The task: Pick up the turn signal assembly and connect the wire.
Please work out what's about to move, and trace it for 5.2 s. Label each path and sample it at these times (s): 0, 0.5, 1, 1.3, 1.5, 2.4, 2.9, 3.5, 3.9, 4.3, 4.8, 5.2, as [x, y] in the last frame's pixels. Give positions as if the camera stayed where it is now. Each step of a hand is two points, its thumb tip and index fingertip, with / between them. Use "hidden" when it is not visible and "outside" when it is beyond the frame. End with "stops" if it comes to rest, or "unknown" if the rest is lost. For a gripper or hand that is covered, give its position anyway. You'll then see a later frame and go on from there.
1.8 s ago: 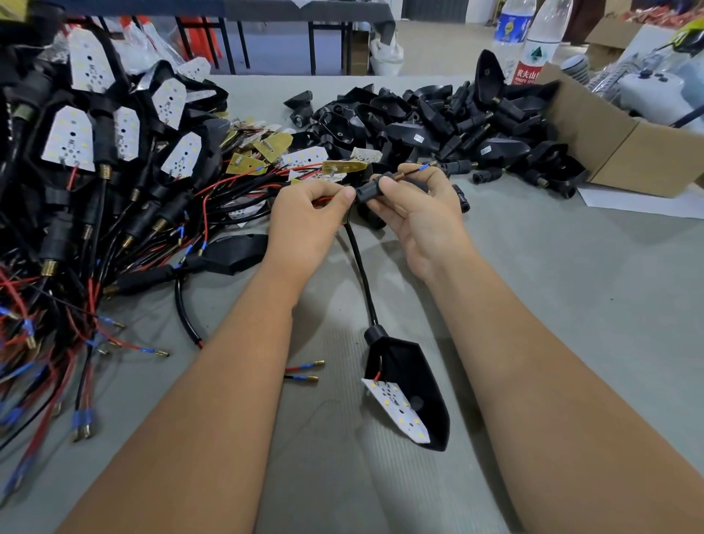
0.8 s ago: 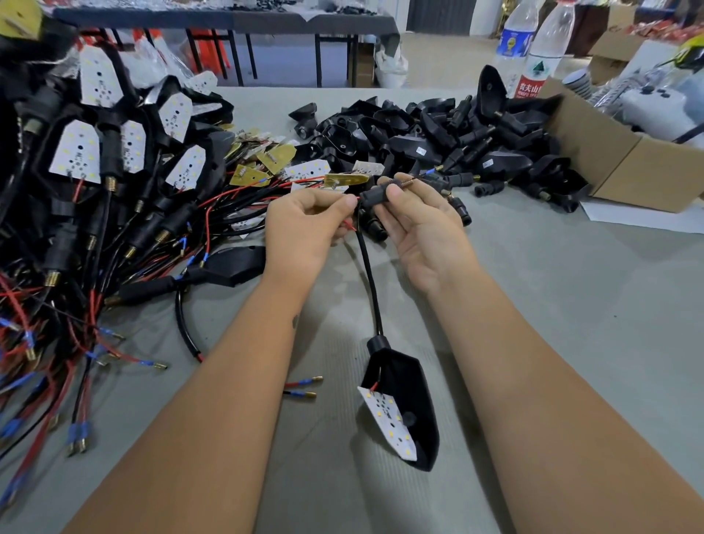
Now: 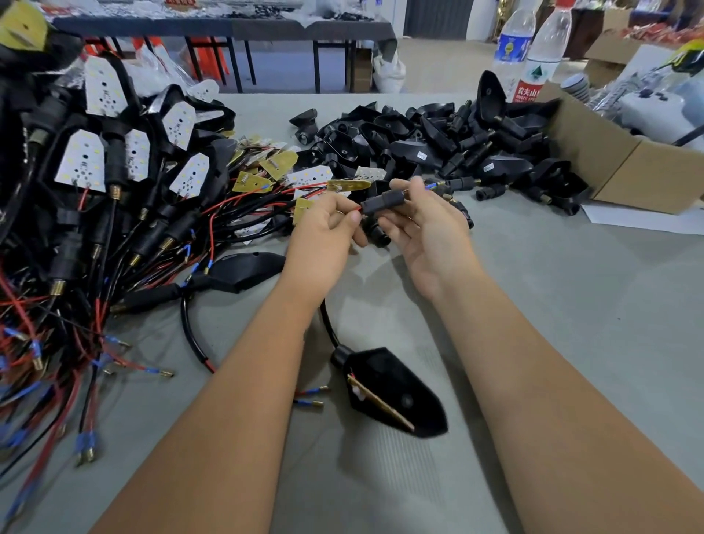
black turn signal housing with LED board and cable: [395, 391] [388, 399] [348, 372] [333, 364] [334, 362] [334, 363] [338, 361] [340, 357] [340, 361] [339, 351] [342, 288] [337, 285]
black rubber stalk with brass thread: [384, 201] [368, 214] [400, 204] [406, 204] [397, 201] [400, 207] [396, 204] [379, 212] [379, 213] [380, 224] [374, 225] [353, 215]
left hand: [352, 213]/[360, 215] [335, 189]/[357, 198] [361, 220]/[382, 223] [358, 219]/[369, 227] [353, 218]/[362, 228] [356, 217]/[362, 208] [362, 223]/[363, 225] [356, 219]/[358, 219] [367, 209]/[369, 239] [373, 217]/[380, 247] [367, 219]/[376, 246] [357, 191]/[355, 225]
right hand: [408, 183]/[391, 185] [388, 189]/[369, 189] [440, 185]/[419, 184] [457, 186]/[433, 190] [427, 182]/[413, 183] [416, 194]/[403, 188] [409, 185]/[403, 182] [391, 188]/[377, 200] [397, 187]/[375, 200] [434, 179]/[416, 189] [482, 180]/[463, 181] [357, 212]/[349, 213]

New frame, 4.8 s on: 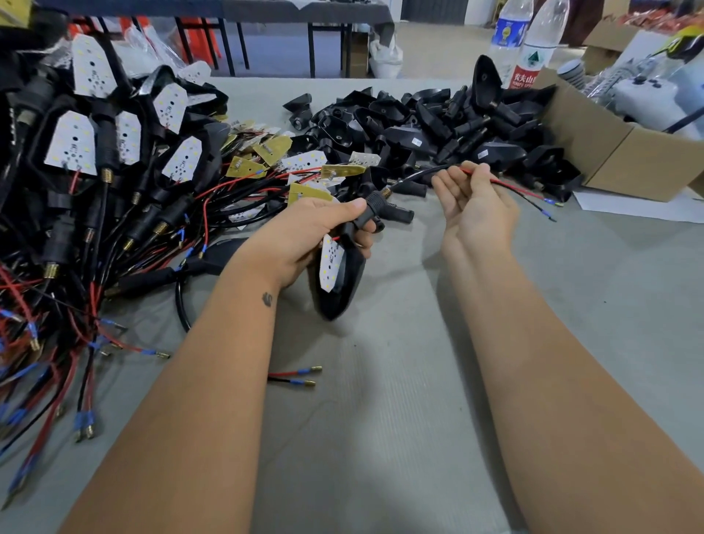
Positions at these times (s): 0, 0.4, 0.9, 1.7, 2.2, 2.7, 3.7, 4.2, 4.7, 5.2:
black turn signal housing with LED board and cable: [337, 273] [332, 270] [337, 269] [353, 191] [330, 186] [301, 170] [40, 29] hidden hidden hidden
black rubber stalk with brass thread: [368, 209] [348, 199] [362, 200] [423, 179] [401, 182] [374, 178] hidden hidden hidden hidden
yellow-backed LED board with cable: [343, 171] [343, 171] [343, 171] [343, 171] [343, 171] [343, 171] [343, 171] [343, 171] [343, 171] [341, 156]
left hand: [362, 204]/[371, 231] [352, 176]/[350, 210] [308, 166]/[335, 197] [334, 182]/[342, 187] [312, 186]/[294, 185] [286, 161]/[287, 153] outside [160, 70]/[139, 33] [288, 188]/[284, 171] [286, 170]/[292, 164]
right hand: [477, 165]/[458, 166] [352, 197]/[344, 198] [348, 213]/[353, 203] [390, 177]/[414, 173] [423, 166]/[384, 174] [414, 176]/[399, 177] outside [273, 186]/[259, 178] [339, 227]/[327, 224] [343, 224]/[327, 223]

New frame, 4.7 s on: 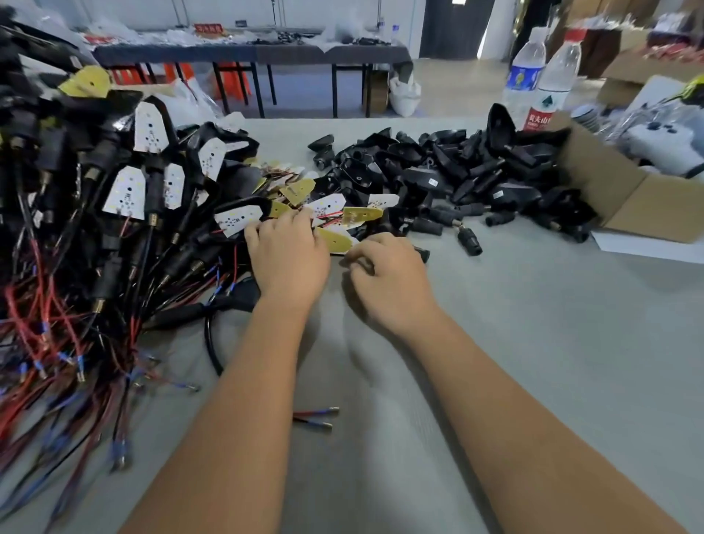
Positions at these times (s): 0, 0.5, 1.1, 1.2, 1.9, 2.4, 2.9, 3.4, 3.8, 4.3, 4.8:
yellow-backed LED board with cable: [362, 215] [360, 200] [394, 214] [394, 209] [543, 236] [571, 237] [613, 196] [495, 177] [515, 241] [545, 248] [633, 345]
black turn signal housing: hidden hidden hidden hidden hidden hidden hidden hidden [367, 220] [375, 229] [387, 234]
left hand: [310, 226]/[306, 210] [309, 211]/[314, 206] [348, 217]/[355, 210] [351, 217]/[359, 211] [377, 232]/[383, 228] [343, 224]/[321, 258] [385, 258]/[382, 273] [373, 240]/[380, 261] [365, 223]/[369, 218] [360, 232]/[375, 238] [359, 239]/[373, 241]
right hand: [357, 264]/[345, 260] [360, 261]/[345, 260] [356, 227]/[359, 214] [360, 221]/[361, 212] [423, 209]/[417, 202] [483, 204]/[464, 212] [412, 230]/[402, 236] [393, 213]/[372, 226] [393, 224]/[369, 250] [393, 212]/[374, 249] [434, 205]/[416, 223]

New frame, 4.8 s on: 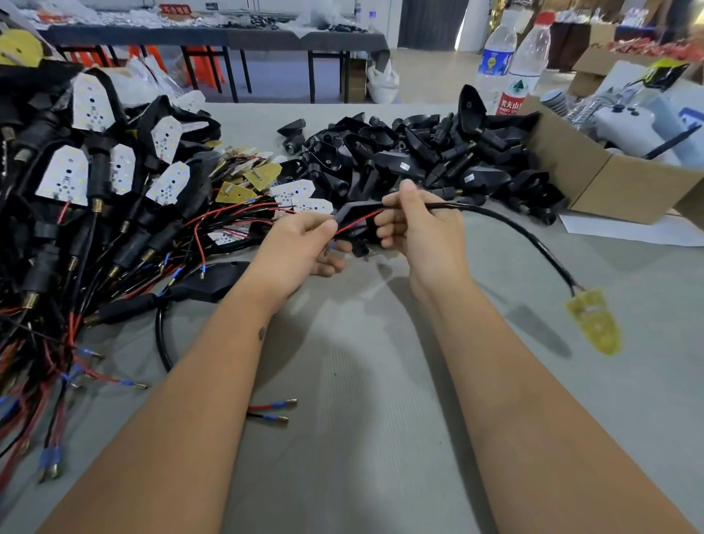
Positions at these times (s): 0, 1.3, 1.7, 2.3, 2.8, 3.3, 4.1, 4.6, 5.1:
yellow-backed LED board with cable: [595, 320] [571, 321] [563, 322] [522, 271] [474, 240] [429, 213] [372, 214] [350, 223] [352, 285]
black turn signal housing: [356, 218] [367, 202] [352, 203] [355, 214] [342, 207] [326, 196] [345, 204] [354, 219] [354, 284]
left hand: [328, 223]/[343, 225] [334, 207]/[335, 204] [321, 190]/[340, 187] [321, 201]/[336, 207] [289, 191]/[307, 195] [269, 186]/[294, 203] [291, 191]/[314, 193] [299, 199]/[318, 210] [350, 230]/[354, 251]
right hand: [403, 186]/[385, 204] [360, 215]/[361, 213] [346, 209]/[341, 207] [379, 198]/[375, 206] [408, 191]/[400, 200] [391, 206]/[416, 200] [372, 214]/[386, 207] [353, 217]/[378, 207] [370, 191]/[351, 222]

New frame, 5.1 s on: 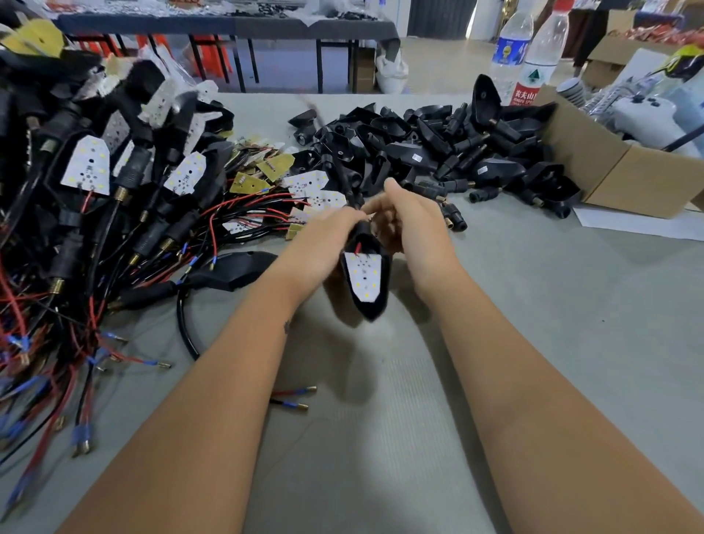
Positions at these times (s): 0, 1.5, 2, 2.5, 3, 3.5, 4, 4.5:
yellow-backed LED board with cable: [364, 275] [407, 333] [420, 378] stops
black turn signal housing: [366, 275] [379, 329] [388, 369] stops
black rubber stalk with brass thread: hidden [366, 233] [393, 225] [397, 227] [401, 195] [399, 197] [411, 198] [416, 194]
left hand: [362, 221]/[367, 242] [298, 186]/[311, 179] [325, 210]/[339, 202] [345, 205]/[357, 210] [359, 206]/[363, 213] [357, 211]/[359, 220] [354, 211]/[359, 221] [341, 201]/[348, 213]
right hand: [383, 182]/[364, 213] [369, 216]/[376, 247] [393, 233]/[394, 219] [387, 235]/[389, 231] [395, 195]/[406, 192] [393, 195]/[405, 193] [407, 191]/[402, 193] [408, 192]/[404, 192]

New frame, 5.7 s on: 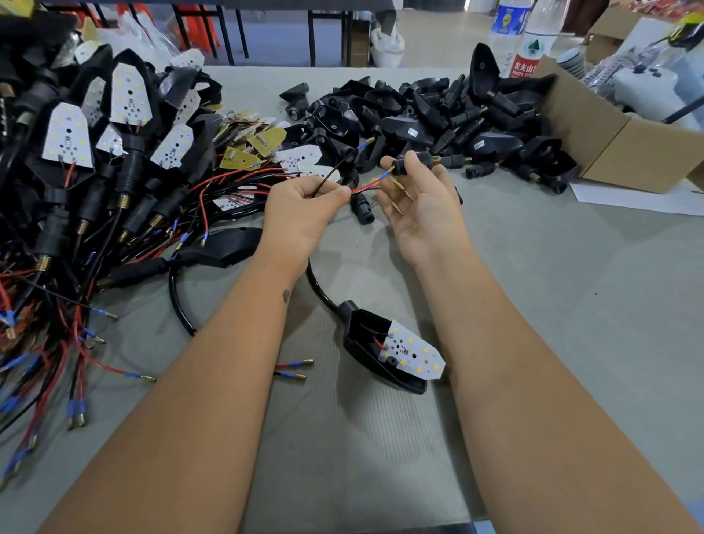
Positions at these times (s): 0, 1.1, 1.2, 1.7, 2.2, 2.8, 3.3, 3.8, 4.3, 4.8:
yellow-backed LED board with cable: [412, 352] [405, 359] [403, 358] [401, 357] [400, 367] [399, 374] [401, 401] [406, 404] [397, 371] [400, 374]
black turn signal housing: [382, 349] [378, 354] [377, 355] [375, 355] [373, 363] [371, 367] [375, 388] [375, 393] [374, 386] [371, 386]
black rubber stalk with brass thread: [412, 164] [400, 172] [405, 170] [404, 170] [372, 172] [360, 178] [364, 184] [358, 192] [372, 177] [375, 174]
left hand: [348, 189]/[346, 197] [340, 177]/[341, 180] [339, 178]/[341, 181] [334, 171]/[335, 178] [341, 177]/[347, 182] [340, 171]/[344, 198] [330, 176]/[352, 187] [305, 168]/[317, 153] [332, 183]/[345, 175] [336, 184]/[348, 182]
right hand: [403, 157]/[411, 164] [393, 155]/[396, 170] [399, 154]/[396, 167] [399, 156]/[384, 164] [360, 164]/[366, 167] [393, 155]/[374, 154] [382, 167]/[372, 166] [376, 177]/[366, 170] [398, 173]/[389, 164] [399, 171]/[392, 162]

